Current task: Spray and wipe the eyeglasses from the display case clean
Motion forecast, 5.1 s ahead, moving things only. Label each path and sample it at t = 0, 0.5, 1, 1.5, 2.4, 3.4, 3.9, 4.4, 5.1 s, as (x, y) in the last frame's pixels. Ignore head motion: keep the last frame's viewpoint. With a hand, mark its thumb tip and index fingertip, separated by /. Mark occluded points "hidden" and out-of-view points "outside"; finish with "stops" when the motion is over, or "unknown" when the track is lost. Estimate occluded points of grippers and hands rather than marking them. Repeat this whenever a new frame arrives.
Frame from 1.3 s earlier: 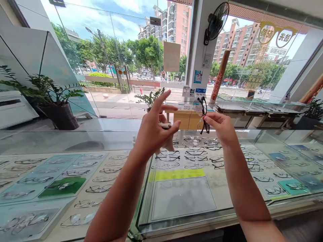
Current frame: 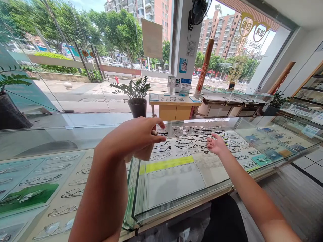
black half-rim eyeglasses with a tag: hidden hidden hidden (205, 128) (191, 111) (190, 113) (183, 111) (184, 112) (188, 113)
beige cleaning cloth: (145, 149) (145, 151) (145, 152) (146, 152) (173, 149) (181, 164) stops
left hand: (165, 138)/(163, 131) (166, 139)/(160, 135) (166, 138)/(158, 137) (168, 138)/(158, 138) (180, 137)/(178, 135) (190, 114)/(186, 114) (185, 111)/(179, 113) (184, 112)/(179, 110) (164, 103)/(165, 100)
right hand: (211, 135)/(213, 137) (209, 133)/(210, 135) (208, 121)/(206, 123) (206, 119)/(205, 121) (197, 101)/(194, 106) (206, 98)/(204, 107) (187, 109)/(186, 108) (185, 113)/(187, 115) (189, 113)/(192, 115)

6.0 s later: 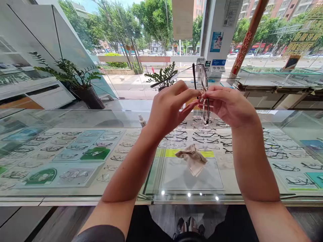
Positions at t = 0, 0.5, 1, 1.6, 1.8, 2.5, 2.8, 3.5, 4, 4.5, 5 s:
black half-rim eyeglasses with a tag: (203, 94) (204, 92) (227, 79) (219, 97) (215, 110) (192, 130) (189, 133) (192, 131) stops
small white spray bottle: (142, 122) (142, 122) (142, 122) (142, 122) (143, 120) (171, 134) (174, 138) (175, 140) (172, 138) (164, 135) (166, 134)
left hand: (198, 102)/(201, 98) (197, 101)/(197, 99) (196, 107)/(194, 109) (145, 117)/(137, 113) (150, 122)/(146, 119) (167, 119)/(173, 138) (176, 127)/(177, 143) (180, 128)/(179, 146) (176, 126)/(176, 144) (163, 116)/(166, 142) (165, 118)/(168, 141)
right hand: (204, 91)/(209, 97) (205, 86)/(205, 91) (230, 73)/(227, 77) (223, 96)/(224, 99) (211, 111)/(215, 114) (188, 130)/(193, 133) (185, 133)/(190, 138) (190, 129)/(194, 134) (193, 127)/(197, 131) stops

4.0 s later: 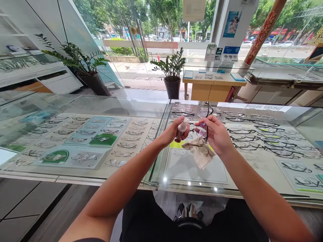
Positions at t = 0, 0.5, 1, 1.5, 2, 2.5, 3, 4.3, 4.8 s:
black half-rim eyeglasses with a tag: (205, 121) (205, 122) (204, 121) (204, 122) (205, 123) (205, 121) (214, 116) (215, 118) (211, 118)
beige cleaning cloth: (200, 152) (200, 152) (200, 152) (200, 152) (200, 152) (200, 152) (203, 153) (195, 136) (195, 131)
small white spray bottle: (182, 128) (173, 125) (176, 124) (168, 121) (146, 107) (147, 111) (150, 113) stops
left hand: (186, 116)/(183, 135) (172, 104)/(173, 132) (174, 107)/(175, 131) (181, 112)/(169, 123) (154, 110)/(151, 107) (156, 115)/(148, 110) (199, 142)/(196, 138) (193, 124)/(195, 123) (185, 128)/(197, 120)
right hand: (204, 118)/(207, 123) (204, 119)/(208, 124) (204, 119)/(208, 124) (204, 119)/(208, 123) (205, 119)/(208, 123) (206, 118)/(209, 122) (216, 112)/(218, 116) (216, 113)/(218, 120) (210, 117)/(214, 121)

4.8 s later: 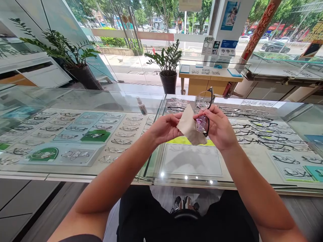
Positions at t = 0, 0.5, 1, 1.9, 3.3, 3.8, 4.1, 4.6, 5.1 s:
black half-rim eyeglasses with a tag: (206, 112) (207, 112) (200, 115) (197, 119) (191, 126) (190, 126) (187, 131) (192, 125) (195, 123)
beige cleaning cloth: (190, 126) (190, 124) (187, 124) (183, 117) (184, 117) (183, 118) (183, 122) (183, 119) (185, 117)
left hand: (179, 123)/(192, 114) (184, 128)/(190, 116) (186, 124)/(190, 115) (183, 113)/(187, 113) (190, 122)/(190, 121) (190, 121)/(187, 120) (182, 111)/(183, 124) (189, 124)/(190, 118) (185, 112)/(187, 119)
right hand: (205, 111)/(208, 116) (205, 110)/(208, 115) (200, 114)/(203, 120) (195, 117)/(198, 123) (188, 125)/(189, 127) (185, 128)/(183, 127) (182, 130)/(181, 131) (189, 124)/(188, 128) (191, 123)/(190, 127)

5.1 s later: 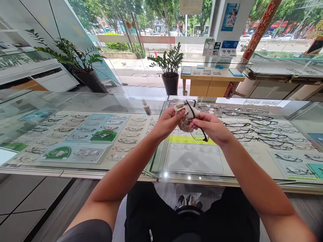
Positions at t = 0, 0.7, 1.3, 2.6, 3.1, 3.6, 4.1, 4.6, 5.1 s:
black half-rim eyeglasses with a tag: (196, 122) (203, 85) (201, 85) (203, 83) (203, 84) (198, 86) (194, 87) (215, 58) (206, 61)
beige cleaning cloth: (186, 116) (191, 78) (189, 77) (191, 73) (190, 74) (187, 73) (187, 72) (201, 95) (198, 92)
left hand: (186, 112)/(188, 118) (195, 66)/(188, 71) (186, 67)/(182, 67) (201, 77)/(197, 69) (194, 66)/(192, 69) (184, 51)/(193, 66) (185, 50)/(193, 65) (204, 68)/(204, 90) (209, 72)/(206, 85)
right hand: (192, 121)/(192, 125) (200, 82)/(200, 89) (198, 82)/(198, 87) (199, 80)/(198, 87) (200, 80)/(198, 87) (196, 84)/(195, 91) (190, 82)/(189, 91) (218, 52)/(212, 66) (205, 55)/(199, 67)

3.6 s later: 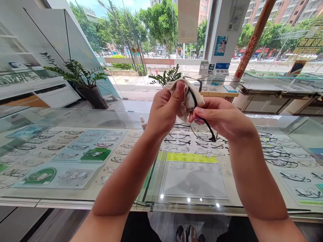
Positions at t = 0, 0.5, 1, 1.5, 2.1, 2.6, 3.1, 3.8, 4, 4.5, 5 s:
black half-rim eyeglasses with a tag: (196, 112) (192, 111) (211, 86) (203, 87) (205, 85) (204, 85) (201, 86) (206, 83) (199, 87) stops
beige cleaning cloth: (185, 98) (185, 97) (199, 119) (196, 115) (196, 116) (194, 114) (189, 115) (195, 116) (189, 115) stops
left hand: (181, 81)/(191, 91) (183, 80)/(191, 90) (201, 95)/(202, 112) (206, 98)/(204, 107) (201, 97)/(203, 105) (198, 94)/(202, 102) (193, 89)/(200, 97) (208, 108)/(203, 107) (192, 90)/(199, 97) (197, 92)/(200, 99) (194, 91)/(200, 102)
right hand: (194, 110)/(193, 116) (188, 108)/(187, 114) (213, 81)/(209, 91) (202, 83)/(196, 91) (204, 81)/(195, 85) (204, 82)/(198, 88) (200, 83)/(194, 91) (207, 81)/(200, 87) (198, 84)/(194, 94) stops

